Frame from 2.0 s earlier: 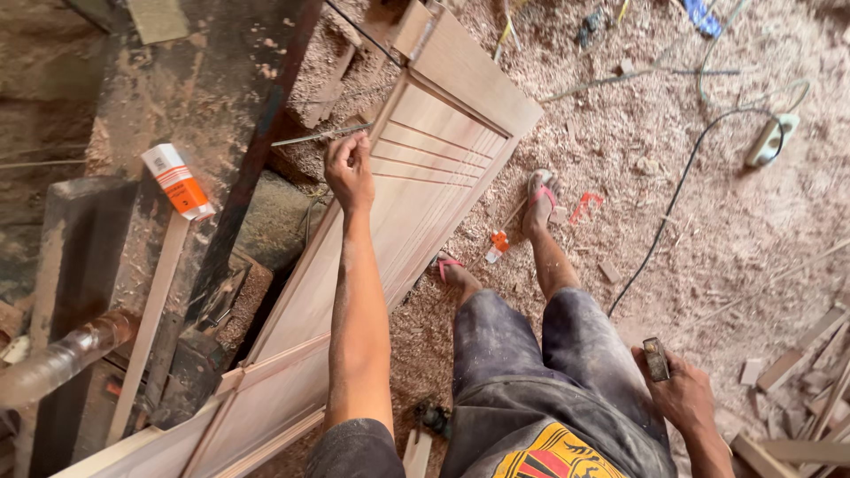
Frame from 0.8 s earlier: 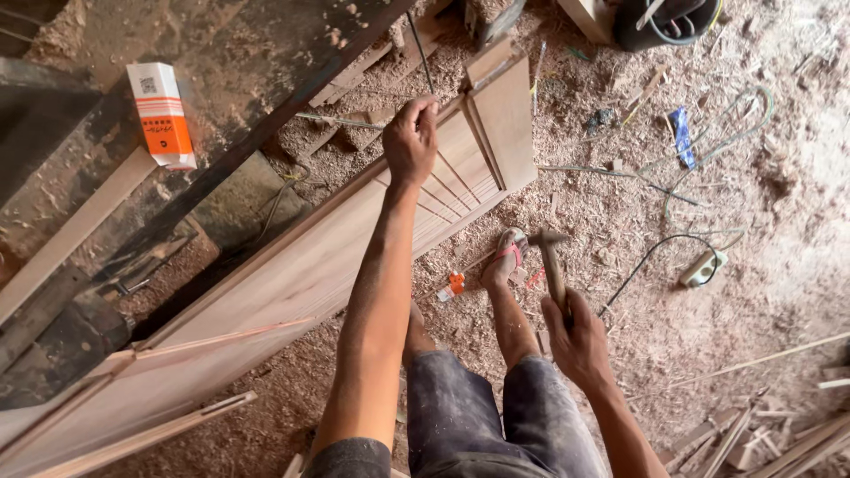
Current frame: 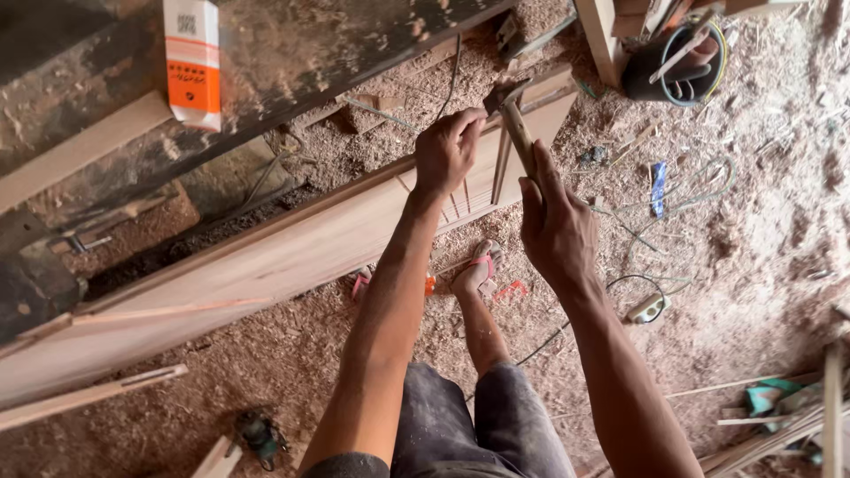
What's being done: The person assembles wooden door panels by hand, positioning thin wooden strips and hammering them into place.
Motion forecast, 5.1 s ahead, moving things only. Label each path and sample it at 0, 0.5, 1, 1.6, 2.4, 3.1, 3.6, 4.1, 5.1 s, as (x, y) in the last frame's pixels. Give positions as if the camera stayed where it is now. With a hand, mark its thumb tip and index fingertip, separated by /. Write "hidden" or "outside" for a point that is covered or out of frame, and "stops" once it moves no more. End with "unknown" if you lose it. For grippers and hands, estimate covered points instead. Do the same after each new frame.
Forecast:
wooden-handled hammer: (522, 139) (507, 135) (506, 136) (501, 135) (507, 140) (511, 136) (509, 139) (510, 139) (505, 169)
left hand: (478, 119)/(480, 113) (481, 120)/(465, 86) (467, 119)/(452, 79) (457, 113)/(440, 68) (401, 84)/(396, 73) outside (295, 22)/(290, 8) (397, 151)/(402, 149) (380, 160)/(385, 159)
right hand: (528, 185)/(536, 149) (515, 174)/(518, 140) (514, 175)/(517, 134) (508, 175)/(506, 141) (515, 175)/(518, 133) (519, 171)/(520, 130) (520, 175)/(522, 136) (521, 175)/(521, 136) (510, 213)/(520, 171)

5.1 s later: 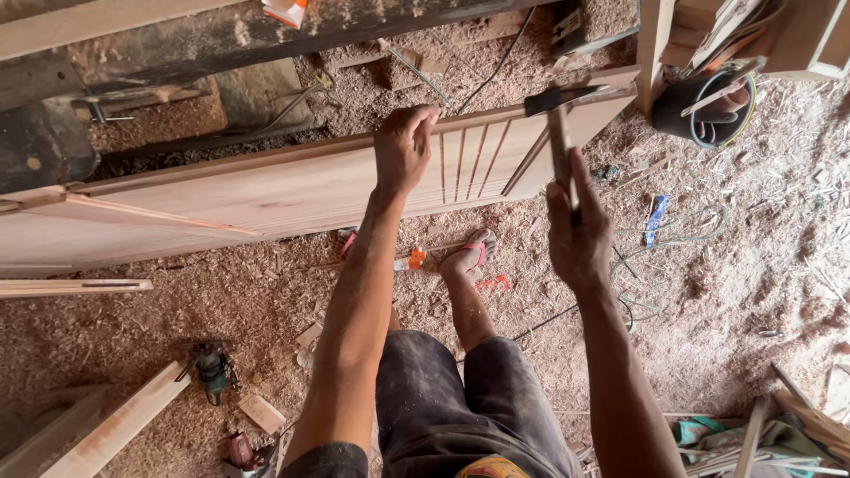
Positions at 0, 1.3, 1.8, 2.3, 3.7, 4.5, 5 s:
wooden-handled hammer: (560, 146) (466, 137) (468, 125) (457, 134) (489, 227) (481, 238) (489, 267)
left hand: (428, 112)/(432, 113) (434, 117)/(422, 96) (417, 117)/(396, 70) (415, 117)/(395, 66) outside (403, 15)/(405, 15) outside
right hand: (555, 189)/(573, 152) (467, 167)/(472, 127) (468, 157)/(474, 117) (461, 166)/(455, 128) (490, 236)/(483, 206) (483, 255)/(477, 229) (491, 288)/(491, 266)

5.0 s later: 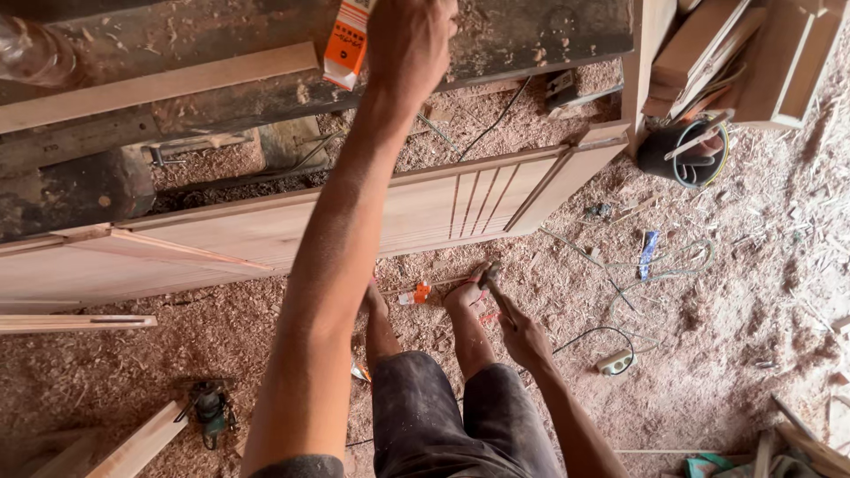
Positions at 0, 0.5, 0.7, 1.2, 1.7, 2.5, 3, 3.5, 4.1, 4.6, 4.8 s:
wooden-handled hammer: (501, 297) (515, 289) (503, 290) (467, 266) (414, 217) (370, 192) (368, 178) (363, 188) (365, 200) (399, 360) (373, 396)
left hand: (450, 7)/(437, 6) (469, 34)/(466, 30) (406, 152)/(413, 142) (347, 178)/(350, 176) (345, 180)/(349, 176) (352, 179)/(336, 165) (327, 181)/(301, 152) (325, 180)/(303, 148) (327, 195)/(312, 149) (254, 453)/(246, 445) outside
right hand: (503, 317)/(503, 296) (518, 305)/(520, 283) (506, 309)/(512, 288) (469, 287)/(478, 263) (420, 252)/(431, 218) (378, 220)/(375, 186) (377, 212)/(375, 177) (373, 219)/(364, 189) (374, 230)/(369, 196) (381, 356)/(398, 371) (357, 402)/(373, 404)

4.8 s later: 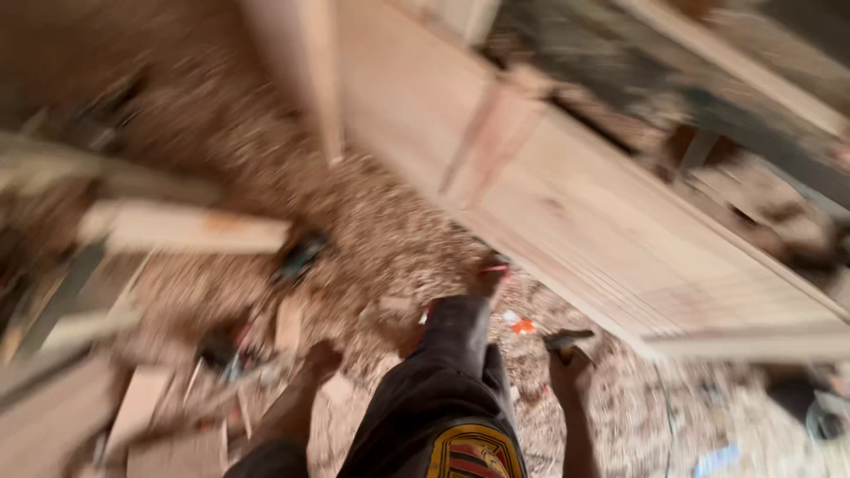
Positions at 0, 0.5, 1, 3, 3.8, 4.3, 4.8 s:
wooden-handled hammer: (567, 353) hidden hidden hidden (202, 310) (408, 360) (596, 313)
black plastic bag: hidden hidden outside outside (129, 303) (367, 335) (542, 296)
left hand: (354, 351)/(346, 346) (235, 335)/(238, 335) outside outside (92, 328)/(88, 325) (345, 298)/(362, 286) (522, 288)/(534, 283)
right hand: (551, 347)/(556, 359) (418, 333)/(437, 348) (292, 291)/(312, 306) unknown

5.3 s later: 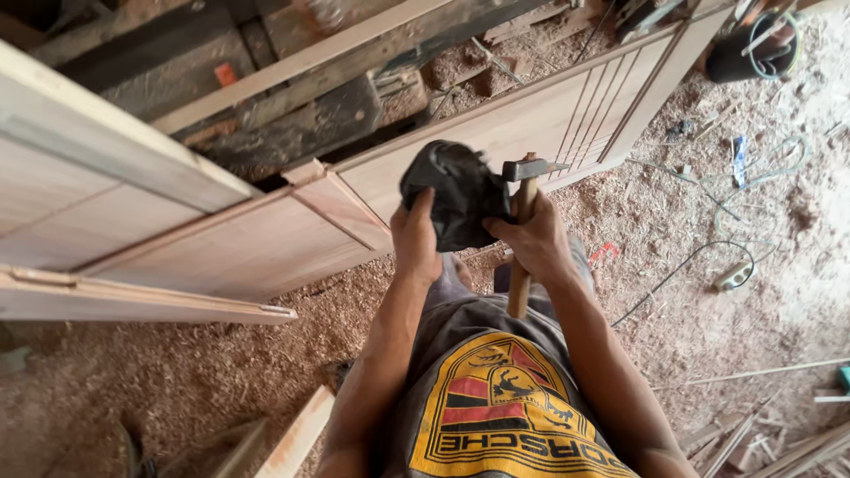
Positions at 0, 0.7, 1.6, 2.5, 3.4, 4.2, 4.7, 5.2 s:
wooden-handled hammer: (523, 226) (639, 83) (740, 133) (749, 149) (757, 157) (749, 161) (740, 168) (660, 193)
black plastic bag: (454, 195) (551, 75) outside outside outside outside stops
left hand: (428, 191)/(436, 186) (530, 79)/(527, 73) outside outside outside outside outside (468, 129)/(467, 127)
right hand: (486, 225)/(509, 213) (611, 79)/(622, 71) (721, 106)/(712, 117) (731, 121)/(724, 128) (737, 132)/(731, 139) (729, 137)/(725, 144) (715, 146)/(716, 154) (633, 182)/(651, 192)

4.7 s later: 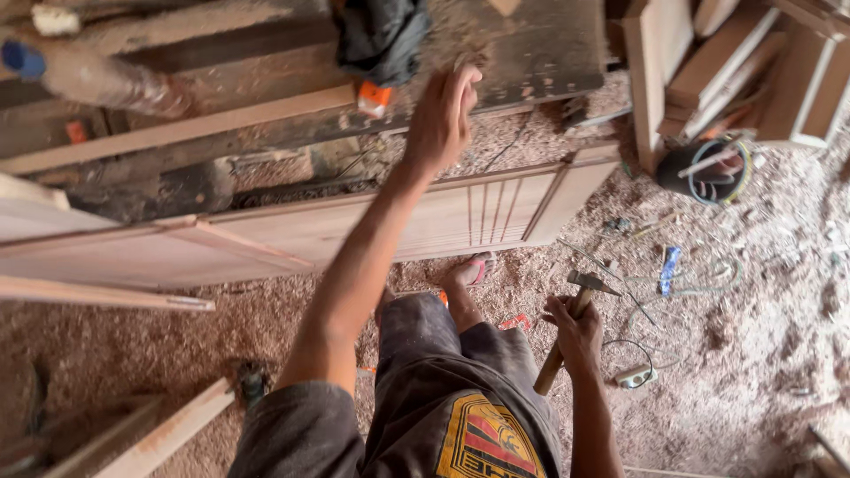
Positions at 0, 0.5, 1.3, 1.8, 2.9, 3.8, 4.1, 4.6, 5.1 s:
wooden-handled hammer: (567, 328) (505, 322) (372, 267) (316, 215) (310, 208) (335, 212) (448, 312) (544, 309) (540, 301)
left hand: (461, 103)/(471, 88) (333, 218)/(333, 216) (313, 198)/(316, 197) (317, 198)/(301, 184) (303, 194)/(281, 166) (295, 203)/(288, 172) (401, 162)/(402, 162) (454, 87)/(451, 87) (468, 80)/(464, 74)
right hand: (551, 300)/(557, 305) (485, 303)/(501, 317) (365, 279)/(374, 281) (320, 235)/(324, 209) (314, 230)/(306, 205) (337, 232)/(345, 205) (449, 326)/(460, 309) (540, 329)/(552, 318) (539, 318)/(551, 305)

